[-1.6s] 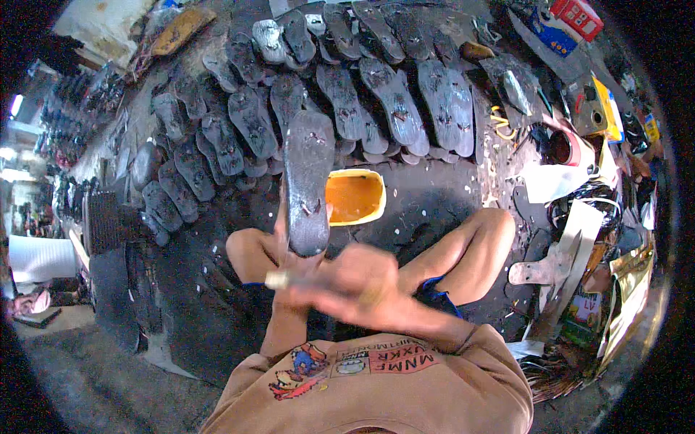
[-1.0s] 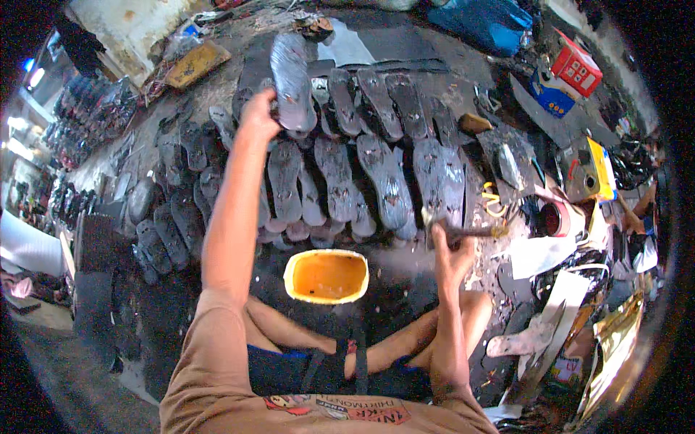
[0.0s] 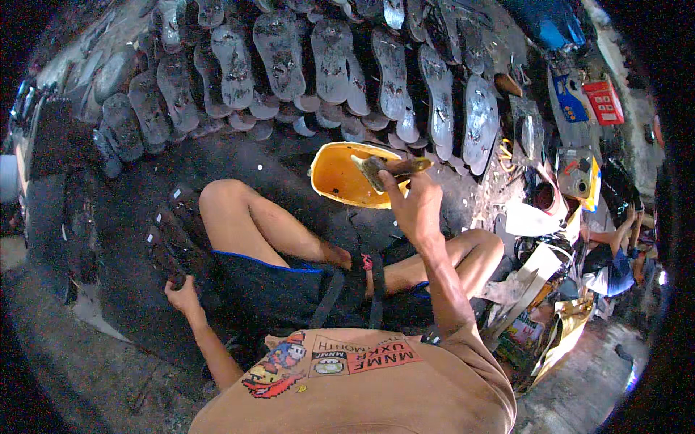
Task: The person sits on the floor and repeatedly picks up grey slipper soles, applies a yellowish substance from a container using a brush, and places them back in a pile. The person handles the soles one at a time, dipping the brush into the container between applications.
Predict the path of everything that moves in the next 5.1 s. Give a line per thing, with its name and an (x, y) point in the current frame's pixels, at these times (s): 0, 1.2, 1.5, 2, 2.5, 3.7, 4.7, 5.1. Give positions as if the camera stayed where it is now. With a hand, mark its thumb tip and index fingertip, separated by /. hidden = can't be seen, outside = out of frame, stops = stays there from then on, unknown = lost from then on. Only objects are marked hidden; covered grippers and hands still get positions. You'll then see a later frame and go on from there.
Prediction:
wooden-handled glue brush: (391, 169) (402, 131) (441, 175) (451, 201) (452, 227) (478, 169) (407, 161) (435, 173)
grey slipper sole: (166, 256) (352, 240) (348, 229) (380, 202) (389, 172) outside outside outside
left hand: (184, 273)/(166, 276) (294, 240)/(329, 228) (282, 241)/(324, 230) (323, 216)/(344, 199) (334, 181)/(350, 157) outside (193, 249)/(170, 255) (186, 272)/(162, 258)
right hand: (385, 175)/(392, 167) (357, 182)/(378, 168) (399, 188)/(411, 174) (423, 229)/(434, 214) (387, 268)/(399, 250) (449, 159)/(454, 161) (403, 168)/(410, 161) (429, 173)/(430, 171)

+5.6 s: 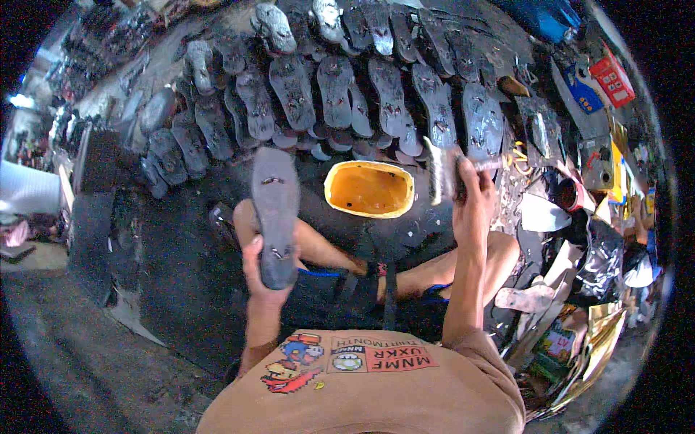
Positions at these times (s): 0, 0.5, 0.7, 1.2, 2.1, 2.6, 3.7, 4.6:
wooden-handled glue brush: (458, 169) (361, 230) (413, 172) (408, 209) (471, 190) (473, 176) (424, 217) (356, 233)
grey slipper sole: (276, 217) (314, 219) (319, 224) (334, 185) (207, 61) (238, 45) stops
grey slipper sole: (221, 221) (221, 221) (221, 221) (221, 221) hidden hidden (265, 235) (317, 221)
left hand: (253, 245)/(268, 231) (279, 241)/(310, 234) (284, 245)/(319, 233) (310, 204)/(323, 184) (195, 83)/(203, 65) (221, 71)/(224, 71) (260, 270)/(241, 253) (272, 238)/(304, 223)
right hand: (454, 167)/(451, 163) (340, 228)/(350, 212) (379, 165)/(394, 153) (350, 246)/(356, 231) (425, 194)/(430, 188) (458, 167)/(461, 171) (423, 210)/(428, 207) (336, 218)/(347, 203)

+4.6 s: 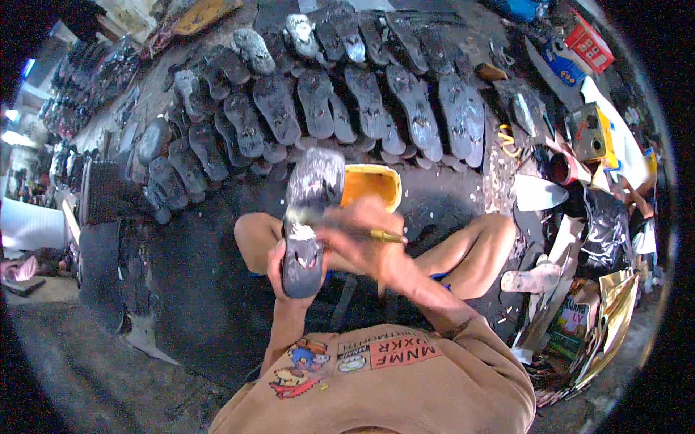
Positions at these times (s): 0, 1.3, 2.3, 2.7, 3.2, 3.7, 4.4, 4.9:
wooden-handled glue brush: (347, 230) (399, 178) (438, 177) (467, 153) (386, 173) (433, 188) (430, 152) (349, 238)
grey slipper sole: (309, 222) (337, 194) (170, 84) (176, 84) (184, 85) (195, 85) stops
grey slipper sole: hidden hidden hidden (243, 367) (267, 359) (170, 272) (265, 224) (310, 217)
left hand: (272, 245)/(301, 228) (298, 209)/(311, 190) (158, 98)/(161, 98) (173, 271)/(164, 261) (264, 361)/(242, 343) (170, 322)/(163, 314) (272, 265)/(270, 243) (268, 249)/(298, 229)
right hand: (327, 218)/(336, 203) (361, 197)/(374, 189) (402, 176)/(415, 172) (448, 158)/(461, 151) (383, 180)/(388, 175) (424, 184)/(428, 184) (448, 144)/(440, 144) (334, 216)/(345, 203)

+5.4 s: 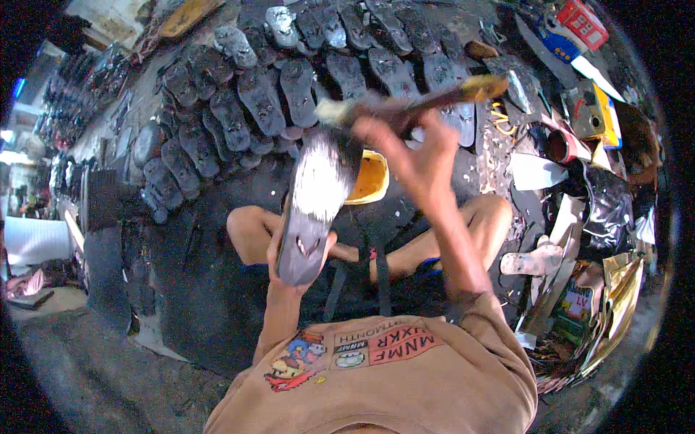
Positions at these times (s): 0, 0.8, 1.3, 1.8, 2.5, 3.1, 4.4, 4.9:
wooden-handled glue brush: (407, 106) (399, 142) (332, 244) (436, 132) (368, 163) (417, 168) (348, 169) (388, 165)
grey slipper sole: (316, 206) (324, 168) (259, 91) (240, 33) (249, 30) (258, 27) stops
grey slipper sole: hidden hidden hidden hidden (183, 226) (269, 238) (310, 194) (314, 161)
left hand: (282, 224)/(305, 208) (281, 195)/(302, 178) (240, 132)/(237, 108) (248, 63)/(240, 57) (176, 223)/(167, 214) (285, 275)/(274, 256) (281, 213)/(309, 189) (290, 177)/(295, 152)
right hand: (361, 136)/(371, 124) (362, 159)/(375, 150) (325, 247)/(331, 232) (420, 131)/(427, 130) (365, 168)/(371, 160) (407, 175)/(416, 171) (335, 193)/(341, 181) (337, 179)/(352, 176)

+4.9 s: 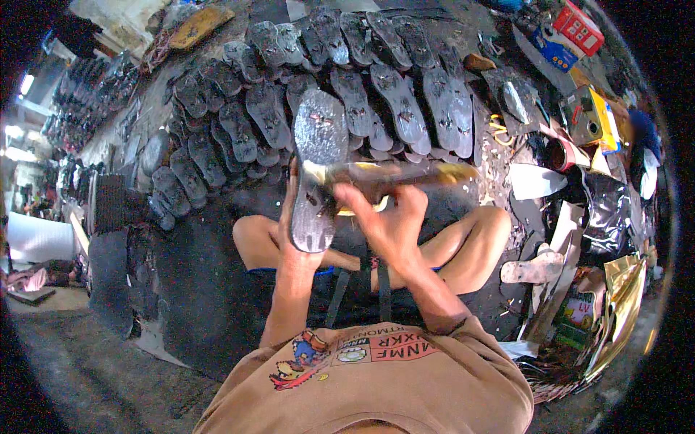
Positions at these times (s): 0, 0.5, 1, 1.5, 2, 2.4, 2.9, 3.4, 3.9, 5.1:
wooden-handled glue brush: (386, 175) (420, 133) (468, 128) (463, 142) (460, 138) (371, 174) (402, 196) (427, 160) (409, 141) (352, 168)
grey slipper sole: (317, 170) (321, 173) (303, 130) (255, 43) (266, 44) stops
grey slipper sole: hidden hidden hidden hidden hidden (298, 391) (267, 400) (252, 253) (278, 223) (320, 180)
left hand: (294, 187)/(299, 164) (299, 191)/(305, 167) (281, 167)/(294, 150) (278, 43)/(276, 41) (262, 334)/(233, 321) (324, 369)/(302, 360) (294, 369)/(277, 362) (259, 292)/(252, 274) (276, 253)/(278, 239) (287, 200)/(311, 186)
right hand: (338, 188)/(352, 185) (378, 138)/(385, 138) (446, 129)/(456, 129) (441, 138)/(446, 141) (453, 133)/(454, 137) (367, 181)/(374, 173) (401, 193)/(410, 193) (443, 145)/(437, 153) (391, 144)/(396, 149) (318, 197)/(326, 192)

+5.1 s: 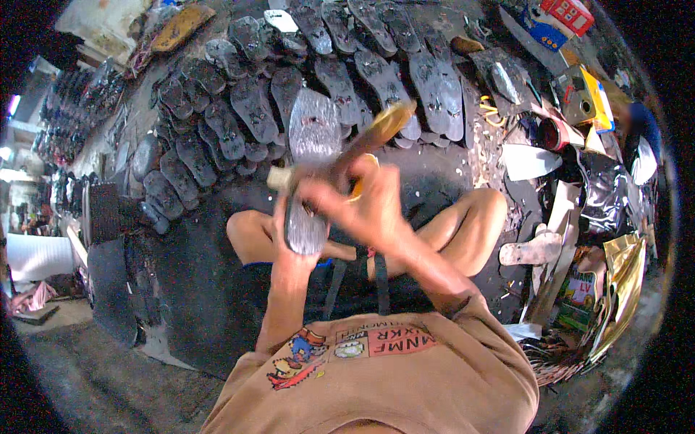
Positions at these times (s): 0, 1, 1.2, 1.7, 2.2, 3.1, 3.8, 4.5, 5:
wooden-handled glue brush: (342, 157) (500, 150) (480, 137) (495, 132) (547, 252) (477, 258) hidden hidden hidden
yellow glue container: (354, 177) (354, 177) (354, 177) (344, 178) (343, 165) (415, 35) (317, 4) (255, 23) (246, 8)
grey slipper sole: (311, 171) outside (336, 8) (355, 18) stops
clear plastic bag: (501, 79) (501, 79) (501, 79) (501, 79) (501, 79) (501, 79) (517, 83) (498, 77) (501, 71)
left hand: (279, 193)/(302, 177) outside (318, 12)/(324, 13) (300, 188)/(305, 186) (291, 178)/(300, 174) (320, 45)/(332, 50) (226, 44)/(241, 48) (191, 89)/(206, 90) (183, 91)/(205, 90)
right hand: (308, 190)/(317, 183) (495, 149)/(501, 142) (478, 144)/(481, 132) (482, 141)/(490, 135) (530, 249)/(538, 260) (464, 273)/(475, 268) (527, 89)/(537, 92) (495, 96)/(511, 91) (503, 87)/(525, 91)

